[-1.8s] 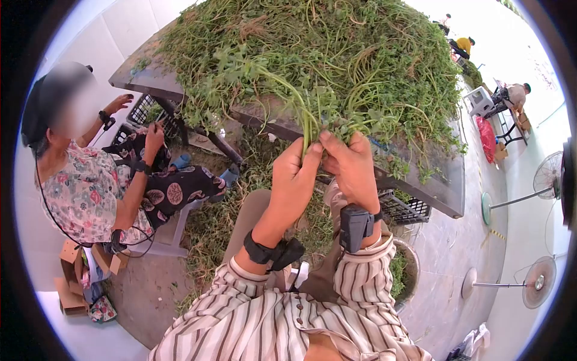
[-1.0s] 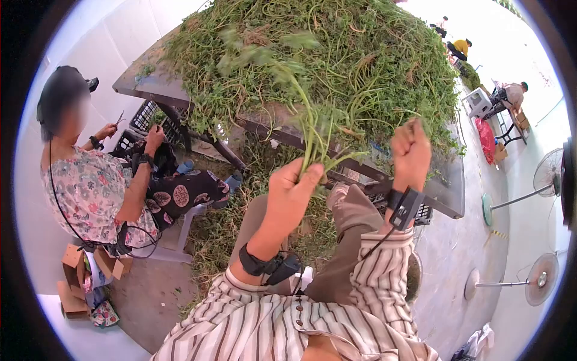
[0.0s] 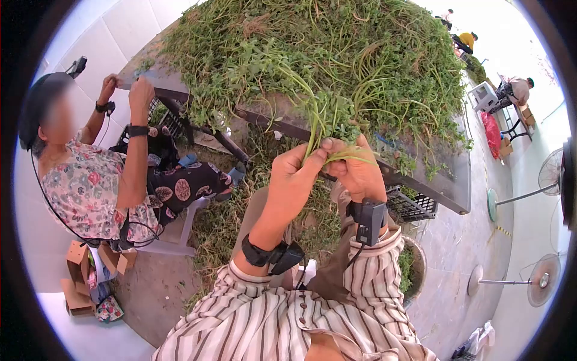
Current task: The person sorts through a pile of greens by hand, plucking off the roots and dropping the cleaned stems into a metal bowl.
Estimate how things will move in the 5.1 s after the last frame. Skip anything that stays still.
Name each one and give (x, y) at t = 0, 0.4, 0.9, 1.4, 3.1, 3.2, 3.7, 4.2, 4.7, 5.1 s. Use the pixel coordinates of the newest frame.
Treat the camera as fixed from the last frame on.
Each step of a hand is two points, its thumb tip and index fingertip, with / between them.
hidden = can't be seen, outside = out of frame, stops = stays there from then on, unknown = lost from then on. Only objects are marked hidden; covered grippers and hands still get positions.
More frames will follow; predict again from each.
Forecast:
branching green sprig with one long stem: (316, 128) (312, 125) (312, 125) (314, 124) (335, 137) (341, 144) (323, 144) (350, 150) stops
small handful of plucked leaves: hidden hidden hidden hidden hidden (414, 122) (435, 174) (420, 285) (413, 302) (419, 309)
left hand: (322, 148)/(332, 151) (316, 147)/(325, 158) (319, 147)/(325, 159) (319, 145)/(324, 161) (337, 161)/(341, 173) (338, 169)/(340, 181) (327, 153)/(329, 166) (346, 155)/(348, 169) stops
right hand: (329, 136)/(337, 140) (328, 131)/(329, 140) (330, 132)/(332, 143) (332, 128)/(330, 140) (363, 129)/(364, 121) (407, 119)/(405, 118) (445, 170)/(438, 175) (416, 280)/(412, 287) (410, 297)/(407, 301) (418, 304)/(414, 306)

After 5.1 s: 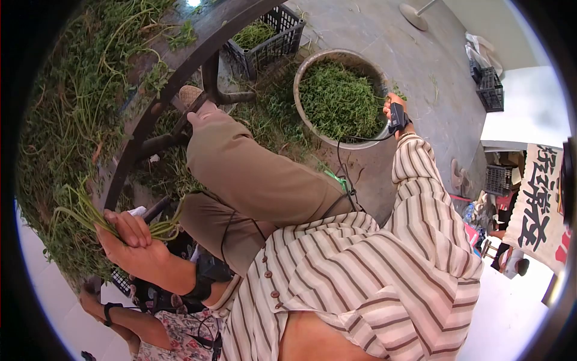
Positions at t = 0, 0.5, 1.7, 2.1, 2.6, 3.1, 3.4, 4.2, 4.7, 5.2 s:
branching green sprig with one long stem: (94, 218) (95, 214) (88, 215) (95, 217) (104, 227) (97, 211) (98, 210) (99, 207) (102, 192) (111, 182)
left hand: (96, 224)/(111, 217) (97, 221)/(113, 214) (104, 225)/(111, 211) (104, 227)/(119, 215) (117, 244)/(126, 219) (111, 229)/(126, 212) (116, 231)/(134, 224) (116, 227)/(134, 218) (115, 223)/(134, 219) (116, 224)/(137, 224)
right hand: (388, 91)/(387, 97) (378, 78)/(376, 82) (84, 214)/(90, 219) (92, 200)/(97, 205) (87, 212)/(91, 216) (82, 191)/(85, 196) (82, 109)/(86, 113) (81, 195)/(87, 198) (77, 142)/(82, 144) (83, 106)/(87, 113)

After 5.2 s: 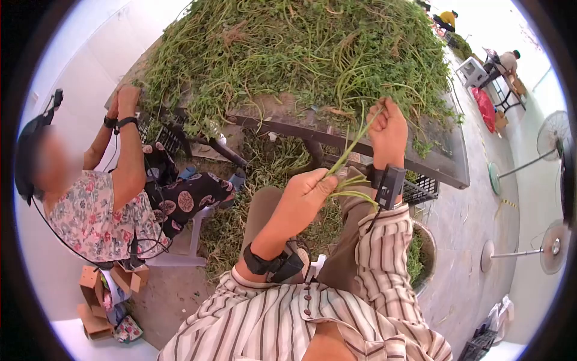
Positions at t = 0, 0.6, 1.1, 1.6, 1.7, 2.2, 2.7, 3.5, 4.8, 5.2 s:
branching green sprig with one long stem: (348, 152) (364, 111) (360, 99) (356, 101) (356, 101) (362, 105) (322, 138) (302, 129) (277, 122) (291, 140)
left hand: (337, 174)/(331, 190) (335, 160)/(336, 174) (339, 141)/(346, 159) (338, 144)/(341, 163) (338, 144)/(341, 164) (340, 148)/(344, 165) (322, 153)/(332, 166) (301, 136)/(314, 137) (278, 128)/(287, 115) (264, 132)/(271, 120)
right hand: (383, 99)/(379, 104) (408, 100)/(406, 112) (387, 100)/(388, 118) (381, 100)/(380, 117) (382, 100)/(379, 114) (380, 106)/(379, 108) (421, 136)/(417, 139) (425, 168)/(417, 160) (297, 147)/(290, 154) (333, 126)/(324, 133)

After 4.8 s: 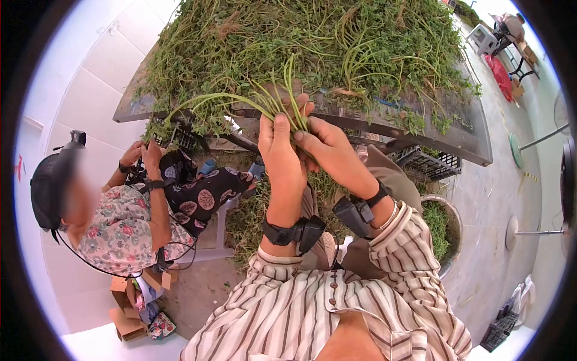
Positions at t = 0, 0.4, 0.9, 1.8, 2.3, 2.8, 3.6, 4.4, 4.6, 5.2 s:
branching green sprig with one long stem: (278, 108) (295, 124) (259, 157) (326, 95) (373, 83) (483, 179) hidden hidden hidden hidden
left hand: (279, 114)/(287, 100) (266, 120)/(273, 107) (209, 132)/(213, 124) (326, 130)/(329, 123) (339, 140)/(330, 118) (338, 134)/(331, 112) (334, 133)/(333, 119) (343, 98)/(342, 88) (327, 81)/(326, 77) (333, 107)/(334, 101)
right hand: (302, 131)/(296, 139) (337, 105)/(329, 114) (418, 85)/(410, 90) (326, 115)/(325, 120) (371, 95)/(367, 102) (496, 188)/(491, 184) (464, 169)/(457, 168) (382, 55)/(370, 53) (382, 70)/(372, 69) (351, 79)/(349, 83)

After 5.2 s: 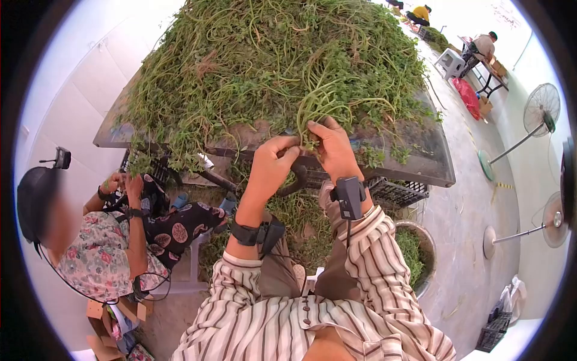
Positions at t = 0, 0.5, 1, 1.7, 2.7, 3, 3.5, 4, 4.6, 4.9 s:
leafy green plant with many curved stems and a root: (316, 102) (308, 94) (295, 84) (291, 100) (291, 113) (296, 115) (295, 115) (301, 112) (295, 117) (290, 118)
left hand: (296, 147)/(297, 141) (290, 111)/(293, 114) (269, 105)/(276, 103) (283, 129)/(286, 122) (281, 146)/(282, 142) (283, 148)/(284, 143) (286, 150)/(285, 145) (293, 153)/(290, 144) (282, 153)/(286, 148) (282, 153)/(284, 149)
right hand: (313, 120)/(311, 124) (306, 126)/(303, 128) (309, 120)/(296, 119) (297, 131)/(293, 128) (327, 117)/(322, 117) (350, 111)/(347, 111) (332, 113)/(325, 115) (313, 123)/(309, 127) (357, 106)/(348, 107) (324, 118)/(317, 123)

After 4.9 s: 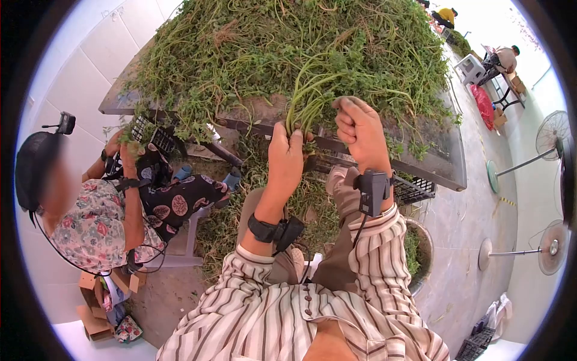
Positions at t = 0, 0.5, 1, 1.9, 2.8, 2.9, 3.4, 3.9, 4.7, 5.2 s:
leafy green plant with many curved stems and a root: (309, 97) (319, 87) (316, 89) (313, 97) (314, 95) (314, 97) (319, 95) (318, 92) (311, 99) (311, 99)
left hand: (299, 131)/(301, 128) (302, 135)/(302, 129) (302, 139)/(301, 133) (301, 138)/(303, 137) (303, 138)/(300, 131) (305, 139)/(302, 133) (313, 132)/(313, 132) (307, 126)/(311, 118) (298, 131)/(305, 134) (302, 130)/(305, 130)
right hand: (348, 100)/(340, 104) (323, 119)/(322, 105) (315, 129)/(311, 113) (334, 110)/(331, 108) (312, 121)/(311, 124) (316, 117)/(315, 122) (317, 116)/(314, 115) (314, 126)/(311, 122) (358, 98)/(352, 91) (337, 107)/(335, 112)

